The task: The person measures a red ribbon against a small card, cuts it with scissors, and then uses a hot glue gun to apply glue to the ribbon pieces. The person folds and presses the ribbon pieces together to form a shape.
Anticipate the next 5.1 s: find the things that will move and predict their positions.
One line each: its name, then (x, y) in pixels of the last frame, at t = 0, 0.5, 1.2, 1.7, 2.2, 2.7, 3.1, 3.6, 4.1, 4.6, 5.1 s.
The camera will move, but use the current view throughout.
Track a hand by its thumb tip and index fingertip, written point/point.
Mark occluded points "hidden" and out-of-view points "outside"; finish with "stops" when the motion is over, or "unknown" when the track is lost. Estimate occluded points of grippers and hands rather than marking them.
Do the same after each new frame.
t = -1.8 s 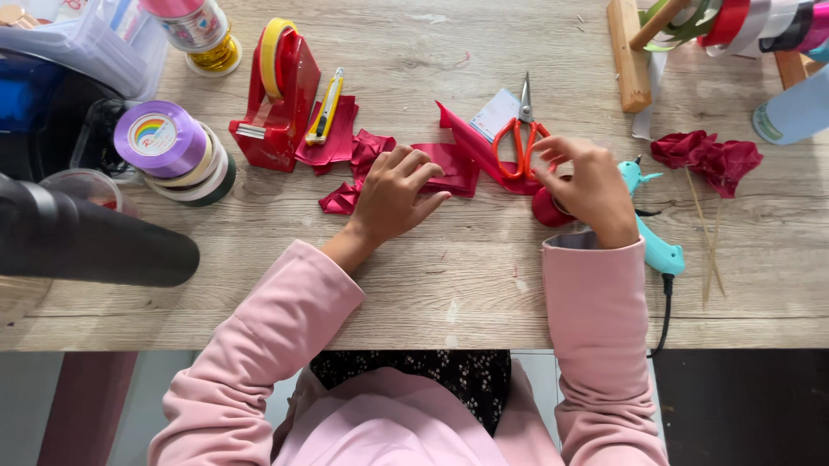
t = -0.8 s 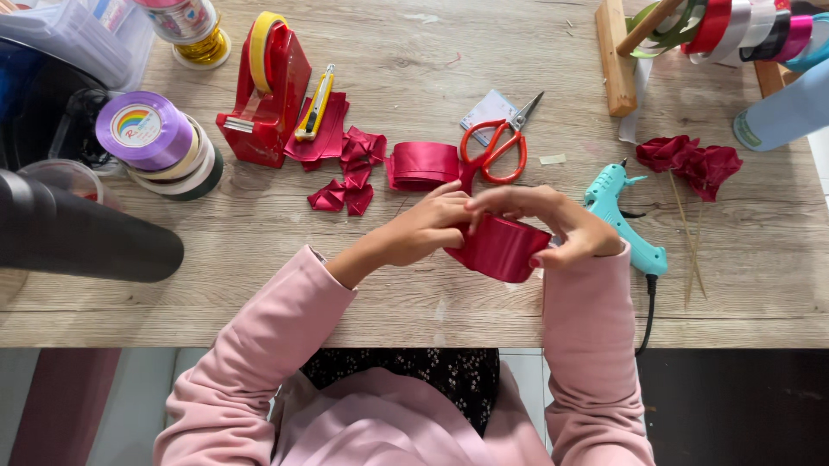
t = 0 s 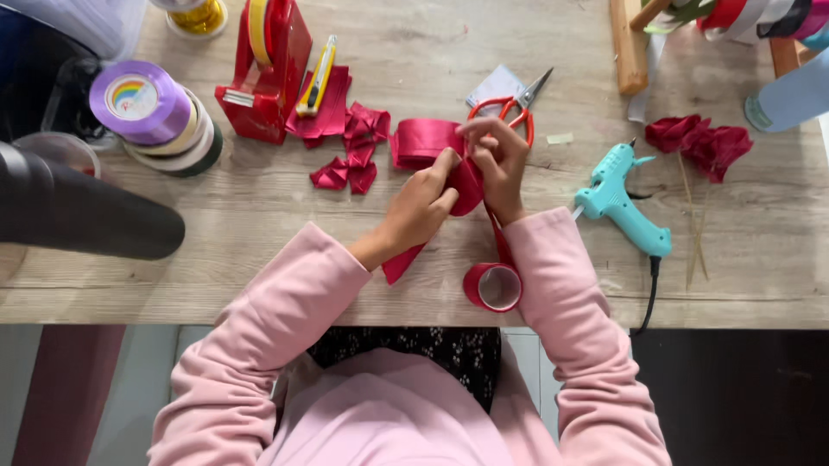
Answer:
red satin ribbon roll: (494, 286) (492, 286) (455, 147) (458, 138) (460, 143) (459, 140) (460, 143) (454, 145) (456, 142) (450, 140) (450, 138)
left hand: (450, 195)/(462, 168) (476, 346)/(513, 261) (434, 149)/(431, 99) (447, 157)/(441, 94) (452, 182)/(451, 116) (440, 161)/(461, 144) (442, 181)/(446, 92) (455, 173)/(449, 107) (450, 166)/(442, 96) stops
right hand: (470, 148)/(459, 134) (477, 129)/(462, 127) (467, 195)/(474, 109) (444, 170)/(476, 96) (469, 161)/(477, 103) (466, 176)/(465, 101) (454, 177)/(463, 110) (467, 161)/(467, 102) (455, 170)/(476, 98) (444, 173)/(469, 100) (444, 169)/(477, 99)

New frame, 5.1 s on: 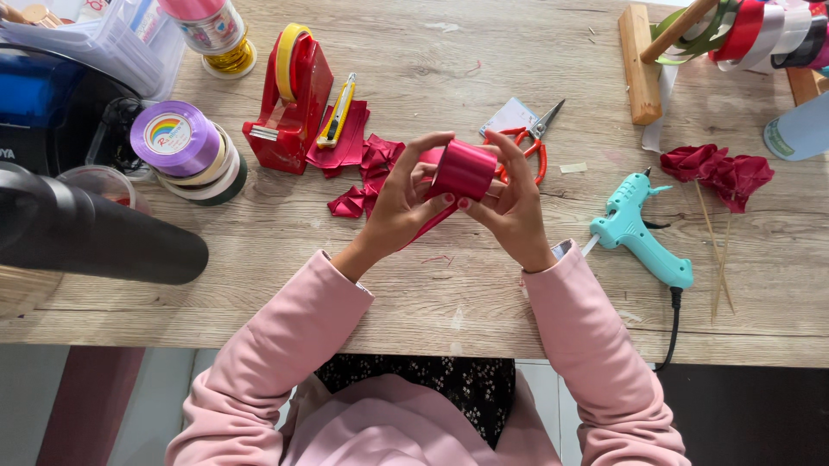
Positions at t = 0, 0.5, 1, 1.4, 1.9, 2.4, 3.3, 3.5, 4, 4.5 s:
red satin ribbon roll: (464, 171) (458, 175) (455, 176) (437, 177) (427, 174) (425, 176) (432, 182) (432, 183) (441, 188) (440, 196)
small strip of masking tape: (573, 168) (573, 168) (573, 168) (570, 168) (569, 167) (519, 191) (462, 204) (461, 204) (457, 210) (447, 220)
left hand: (458, 195)/(451, 132) (463, 202)/(452, 140) (456, 196)/(446, 140) (448, 183)/(445, 150) (417, 170)/(421, 155) (418, 181)/(418, 150) (421, 182)/(425, 144) (420, 178)/(433, 148) (425, 189)/(445, 153) (413, 190)/(450, 161)
right hand: (457, 201)/(489, 134) (466, 197)/(487, 140) (455, 205)/(478, 147) (538, 152)/(537, 127) (582, 164)/(585, 163) (519, 171)/(518, 180) (456, 192)/(459, 190) (458, 191)/(463, 185) (445, 207)/(478, 171) (470, 195)/(479, 181)

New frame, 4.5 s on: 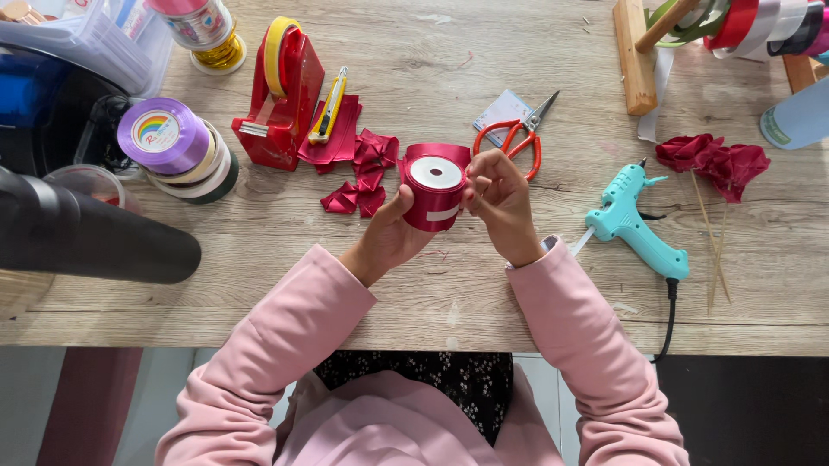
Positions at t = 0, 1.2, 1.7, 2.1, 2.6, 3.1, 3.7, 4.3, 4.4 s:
red satin ribbon roll: (434, 192) (576, 142) stops
turquoise hot glue gun: (630, 220) (630, 220) (630, 220) (630, 220) (630, 220) (630, 220) (629, 220) (565, 208) (551, 174)
red-handled scissors: (518, 135) (518, 135) (527, 134) (520, 136) (498, 138) (517, 145) (502, 137) stops
small strip of masking tape: (442, 215) hidden (569, 167) stops
left hand: (406, 185)/(443, 156) (497, 248)/(500, 243) (469, 208)/(469, 205) (470, 225)/(470, 219) (459, 231)/(455, 226) (464, 211)/(473, 182) (453, 210)/(458, 173) stops
right hand: (462, 189)/(472, 175) (555, 147)/(576, 105) (493, 176)/(488, 157) (489, 178)/(482, 159) (480, 180)/(468, 159) (493, 192)/(484, 165) (624, 249)/(663, 215) (571, 235)/(558, 223) (565, 194)/(537, 199)

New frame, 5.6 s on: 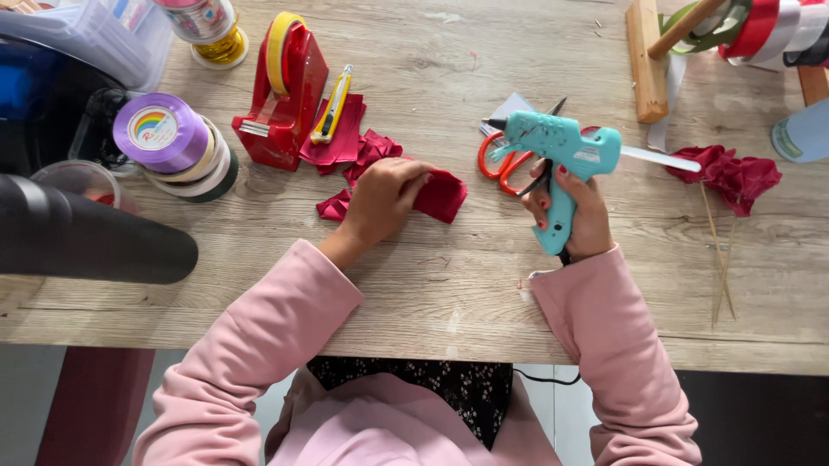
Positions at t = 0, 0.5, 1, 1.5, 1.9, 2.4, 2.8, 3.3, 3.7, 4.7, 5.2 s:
turquoise hot glue gun: (562, 155) (546, 174) (518, 210) (511, 211) (506, 212) (506, 212) (505, 213) (503, 213) (506, 212) (451, 269) (451, 269)
cut red ribbon piece: (440, 194) (404, 172) (407, 181) (412, 172) (415, 175) (415, 176) (411, 166) (414, 167) (415, 168) (424, 167) (444, 184)
left hand: (427, 179)/(434, 173) (396, 164)/(379, 116) (418, 191)/(414, 146) (418, 199)/(419, 141) (420, 201)/(422, 143) (422, 201)/(424, 143) (414, 193)/(414, 136) (416, 195)/(417, 137) (416, 196)/(417, 138) (410, 188)/(413, 133) (436, 204)/(440, 159)
right hand: (558, 165)/(531, 166) (538, 191)/(520, 190) (500, 230)/(487, 228) (496, 234)/(491, 235) (490, 231)/(488, 234) (492, 229)/(492, 235) (492, 233)/(491, 236) (489, 227)/(489, 231) (494, 229)/(495, 235) (469, 235)/(468, 217) (456, 210)/(467, 208)

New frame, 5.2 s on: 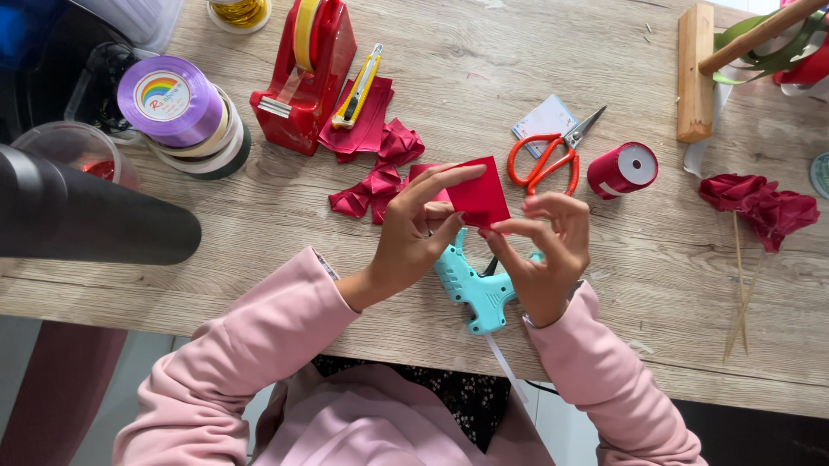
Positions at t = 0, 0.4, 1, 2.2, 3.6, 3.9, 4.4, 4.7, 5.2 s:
cut red ribbon piece: (478, 193) (482, 196) (486, 201) (492, 224) (475, 256) (484, 238) (485, 242) (487, 244) (481, 251)
left hand: (467, 213)/(479, 166) (470, 219)/(479, 174) (482, 225)/(483, 178) (481, 239)/(503, 176) (477, 247)/(491, 176) (480, 256)/(486, 166) (475, 255)/(487, 167) (473, 260)/(488, 174) (468, 267)/(491, 182)
right hand: (488, 222)/(500, 221) (487, 224)/(503, 224) (494, 225)/(527, 218) (540, 222)/(535, 190) (485, 267)/(490, 212) (491, 244)/(498, 205) (490, 247)/(499, 196) (491, 249)/(499, 201) (495, 256)/(500, 206)

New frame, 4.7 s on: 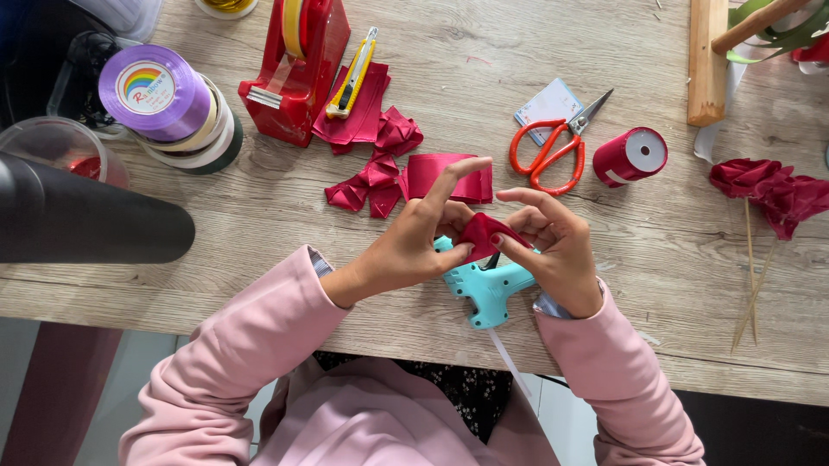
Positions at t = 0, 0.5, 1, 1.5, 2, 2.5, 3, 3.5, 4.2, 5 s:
turquoise hot glue gun: (486, 286) (486, 286) (486, 286) (486, 286) (486, 286) (486, 286) (486, 286) (475, 276) (559, 238) (557, 238)
cut red ribbon piece: (488, 236) (482, 243) (478, 249) (479, 249) (477, 256) (477, 256) (475, 220) (430, 134) (461, 154) (467, 163)
left hand: (474, 253)/(488, 163) (468, 260)/(492, 171) (466, 264)/(493, 172) (466, 267)/(494, 173) (461, 271)/(496, 179) (461, 271)/(497, 181) (464, 238)/(491, 151) (420, 150)/(431, 107) (446, 183)/(455, 137) (452, 186)/(467, 145)
right hand: (493, 240)/(500, 191) (496, 248)/(501, 196) (495, 254)/(500, 190) (496, 252)/(502, 189) (496, 257)/(497, 194) (496, 257)/(497, 192) (520, 243)/(520, 186) (523, 292)/(485, 250) (534, 262)/(526, 240) (532, 255)/(530, 233)

